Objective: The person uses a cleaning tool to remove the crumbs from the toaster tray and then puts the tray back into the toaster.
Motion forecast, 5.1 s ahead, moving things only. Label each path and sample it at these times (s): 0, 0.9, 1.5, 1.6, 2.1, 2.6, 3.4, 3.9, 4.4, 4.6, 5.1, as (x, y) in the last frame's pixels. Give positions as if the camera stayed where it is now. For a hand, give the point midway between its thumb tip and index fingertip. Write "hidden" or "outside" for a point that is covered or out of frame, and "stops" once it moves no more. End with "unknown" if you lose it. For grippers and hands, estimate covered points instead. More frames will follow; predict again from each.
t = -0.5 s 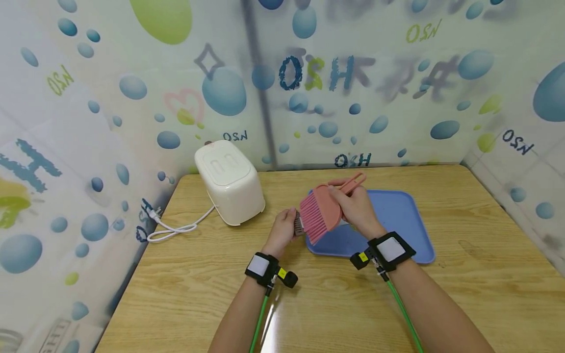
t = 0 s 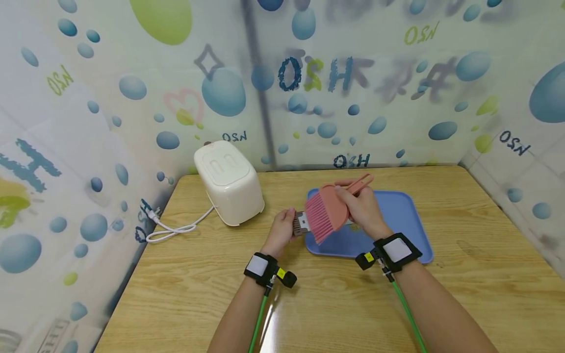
pink hand brush: (332, 208) (346, 206) (357, 205) (359, 205) (369, 203) (375, 204) (381, 203) (375, 194) (338, 196) (328, 201) (321, 206)
metal toaster crumb tray: (303, 223) (314, 219) (320, 218) (321, 218) (322, 219) (323, 218) (323, 218) (322, 217) (309, 221) (301, 222) (296, 226)
right hand: (343, 185) (359, 183) (371, 181) (374, 181) (383, 180) (391, 181) (398, 180) (391, 171) (349, 176) (338, 181) (332, 187)

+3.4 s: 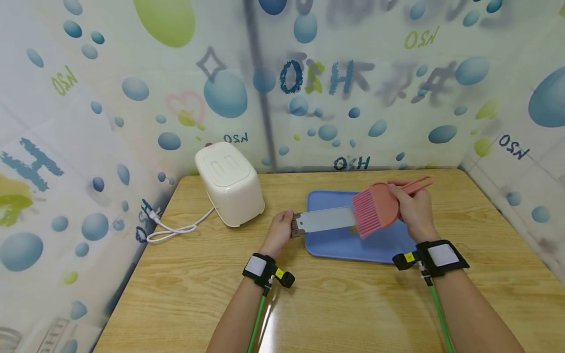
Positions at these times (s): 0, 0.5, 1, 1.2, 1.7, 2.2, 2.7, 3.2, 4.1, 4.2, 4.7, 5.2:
pink hand brush: (381, 205) (375, 196) (339, 198) (328, 203) (322, 207) (323, 208) (327, 207) (332, 206) (346, 205) (347, 205) (353, 204) (358, 202)
metal toaster crumb tray: (323, 220) (322, 219) (309, 222) (301, 223) (296, 227) (295, 228) (299, 224) (303, 222) (315, 220) (316, 219) stops
right hand: (398, 182) (391, 173) (349, 178) (339, 183) (332, 189) (337, 193) (341, 195) (348, 194) (361, 192) (362, 191) (368, 190) (372, 188)

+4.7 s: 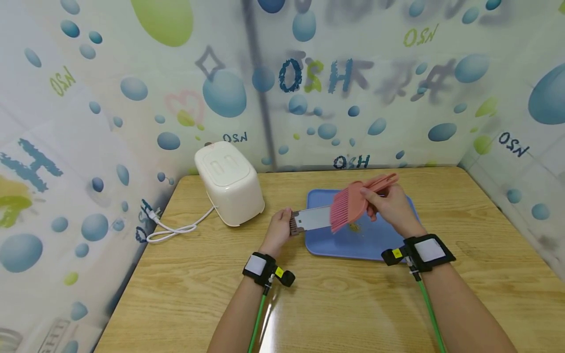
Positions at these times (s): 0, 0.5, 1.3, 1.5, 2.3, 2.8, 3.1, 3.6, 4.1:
pink hand brush: (353, 203) (357, 201) (363, 202) (363, 203) (370, 205) (371, 190) (348, 192) (321, 201) (323, 204)
metal toaster crumb tray: (320, 218) (319, 217) (319, 215) (320, 215) (320, 215) (319, 214) (316, 217) (296, 224) (297, 222)
right hand: (368, 189) (372, 187) (379, 187) (380, 188) (389, 187) (390, 176) (365, 176) (335, 185) (337, 189)

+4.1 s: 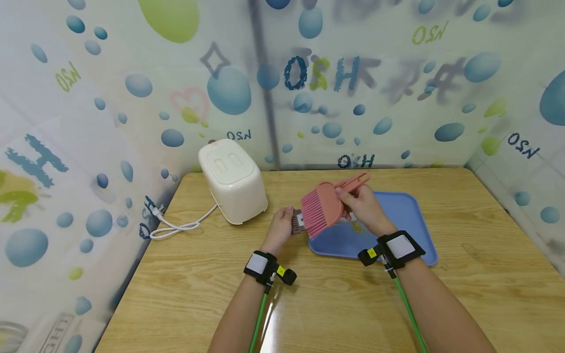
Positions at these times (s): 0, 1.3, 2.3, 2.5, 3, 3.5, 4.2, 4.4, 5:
pink hand brush: (328, 204) (344, 202) (360, 200) (362, 200) (363, 200) (363, 202) (365, 204) (366, 204) (363, 188)
metal toaster crumb tray: (300, 222) (311, 218) (321, 216) stops
right hand: (342, 188) (359, 187) (374, 185) (375, 185) (379, 184) (381, 185) (384, 186) (385, 186) (380, 173)

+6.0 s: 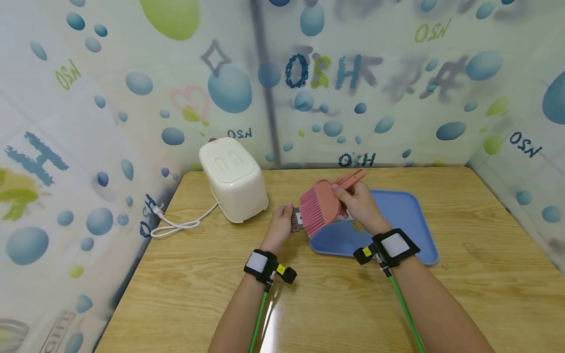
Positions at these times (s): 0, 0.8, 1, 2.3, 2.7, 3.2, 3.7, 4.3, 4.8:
pink hand brush: (325, 202) (334, 201) (338, 201) (366, 198) (372, 197) (379, 194) (353, 191) (317, 202) (324, 203)
metal toaster crumb tray: (298, 220) (304, 217) (306, 216) (321, 214) (321, 214) (321, 213) (320, 215) (297, 220) (299, 218)
right hand: (338, 186) (349, 186) (352, 186) (383, 179) (390, 177) (399, 176) (371, 172) (328, 185) (335, 186)

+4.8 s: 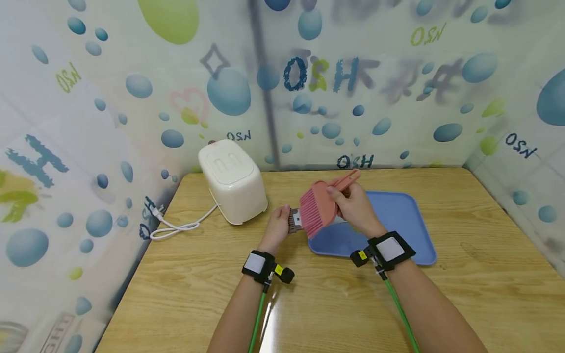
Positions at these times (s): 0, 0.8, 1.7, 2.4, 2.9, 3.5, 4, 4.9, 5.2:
pink hand brush: (322, 204) (340, 202) (354, 200) (364, 198) (369, 197) (356, 190) (317, 202) (319, 205) (324, 204)
metal toaster crumb tray: (298, 220) (308, 218) (319, 216) (319, 216) (319, 216) (319, 215) (325, 218) (327, 219) (301, 219)
right hand: (333, 187) (352, 185) (369, 180) (379, 178) (385, 177) (369, 172) (322, 181) (326, 186) (333, 185)

